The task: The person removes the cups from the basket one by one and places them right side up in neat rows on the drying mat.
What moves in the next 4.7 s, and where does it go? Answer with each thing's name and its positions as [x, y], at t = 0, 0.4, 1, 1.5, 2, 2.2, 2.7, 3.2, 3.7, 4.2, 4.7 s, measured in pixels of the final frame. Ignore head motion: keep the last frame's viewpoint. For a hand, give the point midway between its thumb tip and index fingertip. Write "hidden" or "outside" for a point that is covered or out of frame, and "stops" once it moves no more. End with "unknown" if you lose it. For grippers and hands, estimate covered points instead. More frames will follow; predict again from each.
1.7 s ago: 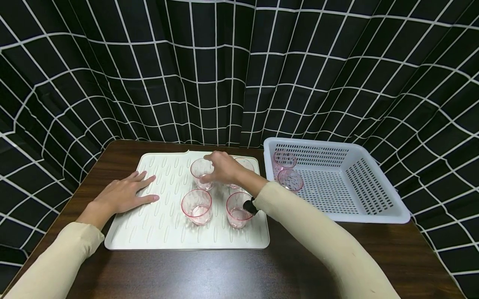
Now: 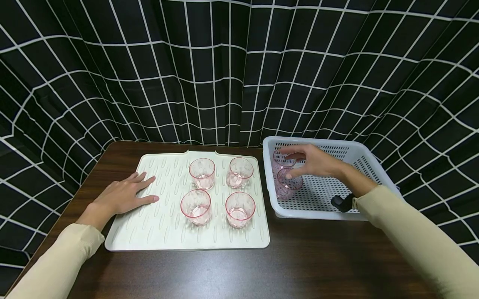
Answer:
clear pink cup: [288, 183] [288, 183] [288, 183] [289, 182] [290, 182] [290, 176] [287, 162] [281, 149] [258, 144] [225, 155] [194, 166]
right hand: [287, 164] [299, 171] [293, 180] [290, 182] [290, 180] [291, 176] [288, 155] [281, 139] [260, 135] [223, 147] [191, 159]

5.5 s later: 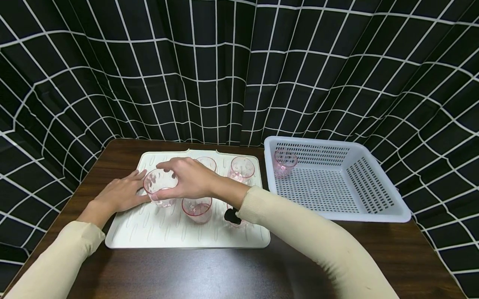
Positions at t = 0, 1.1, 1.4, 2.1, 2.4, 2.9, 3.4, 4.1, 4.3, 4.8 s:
clear pink cup: [161, 187] [163, 201] stops
clear pink cup: [284, 163] [284, 163] [284, 163] [284, 163] [284, 163] [284, 163] [285, 159] [285, 160] [284, 159] [285, 149]
right hand: [159, 181] [156, 193] [147, 182] [237, 141] [266, 144] [285, 154] [288, 158] [287, 157] [287, 155] [290, 139]

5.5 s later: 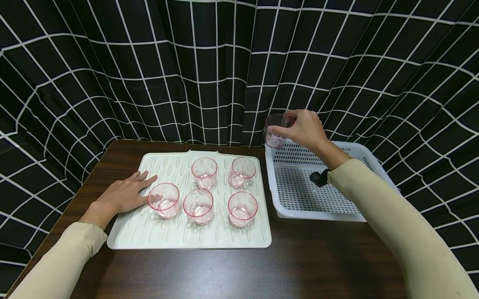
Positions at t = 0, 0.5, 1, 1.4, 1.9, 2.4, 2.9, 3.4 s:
clear pink cup: [278, 131] [248, 130] [214, 138] [190, 143] [173, 160] [172, 168] stops
right hand: [281, 122] [252, 122] [217, 130] [192, 138] [174, 155] [173, 162] [175, 165] unknown

